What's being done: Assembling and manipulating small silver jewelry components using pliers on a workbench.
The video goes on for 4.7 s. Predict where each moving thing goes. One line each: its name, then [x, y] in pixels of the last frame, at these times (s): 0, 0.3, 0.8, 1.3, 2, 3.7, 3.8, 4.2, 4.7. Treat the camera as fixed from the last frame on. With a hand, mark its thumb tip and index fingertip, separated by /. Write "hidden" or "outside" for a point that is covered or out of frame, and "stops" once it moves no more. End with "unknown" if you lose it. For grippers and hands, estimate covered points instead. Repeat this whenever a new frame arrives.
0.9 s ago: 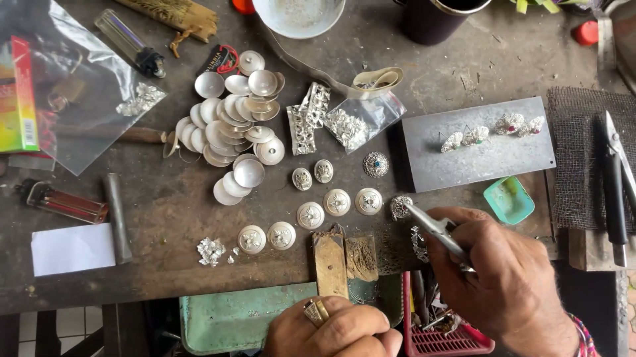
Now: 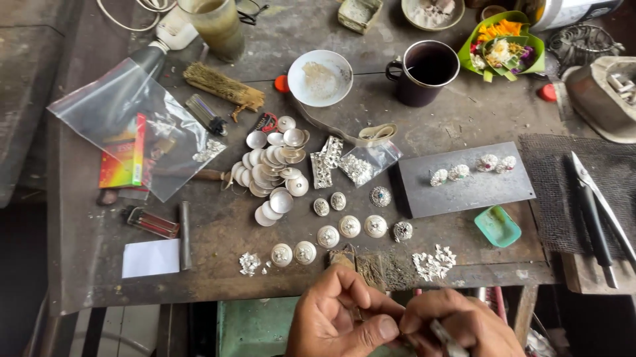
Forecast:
small steel pliers: [447, 340] [442, 345] [397, 289] [402, 295] [403, 299] [448, 274] [453, 272] [549, 235] [433, 259]
left hand: [395, 319]/[363, 305] [401, 326]/[363, 312] [356, 290]/[329, 287] [332, 283]/[309, 286] [339, 289]/[311, 286] [223, 267]/[221, 266] [223, 265]/[220, 264] [315, 265]/[299, 281] [381, 308]/[365, 330]
right hand: [412, 314]/[431, 344] [410, 343]/[449, 356] [423, 320]/[413, 297] [421, 305]/[419, 296] [416, 309]/[416, 303] [456, 293]/[455, 281] [461, 295]/[455, 264] [487, 267]/[529, 274] [441, 267]/[461, 274]

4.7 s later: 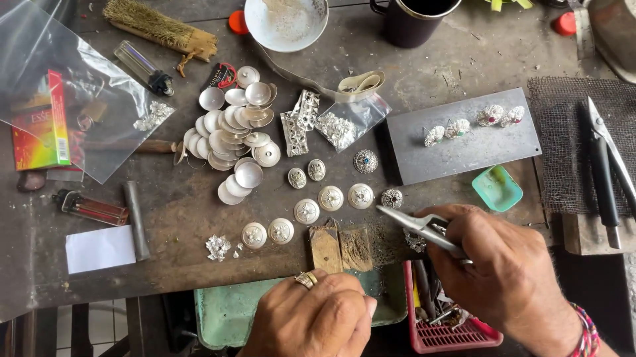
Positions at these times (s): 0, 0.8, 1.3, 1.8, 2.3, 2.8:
small steel pliers: [422, 227] [451, 261] [431, 292] [469, 273] [436, 330] [370, 276]
left hand: [364, 290]/[345, 317] [370, 314]/[344, 317] [377, 325]/[350, 317] [391, 345]/[360, 324] [362, 302]/[326, 295] [277, 288]/[255, 296]
right hand: [431, 236]/[454, 242] [419, 267]/[450, 285] [395, 268]/[440, 304] [411, 266]/[424, 263] [383, 302]/[384, 298] [386, 295]/[389, 290]

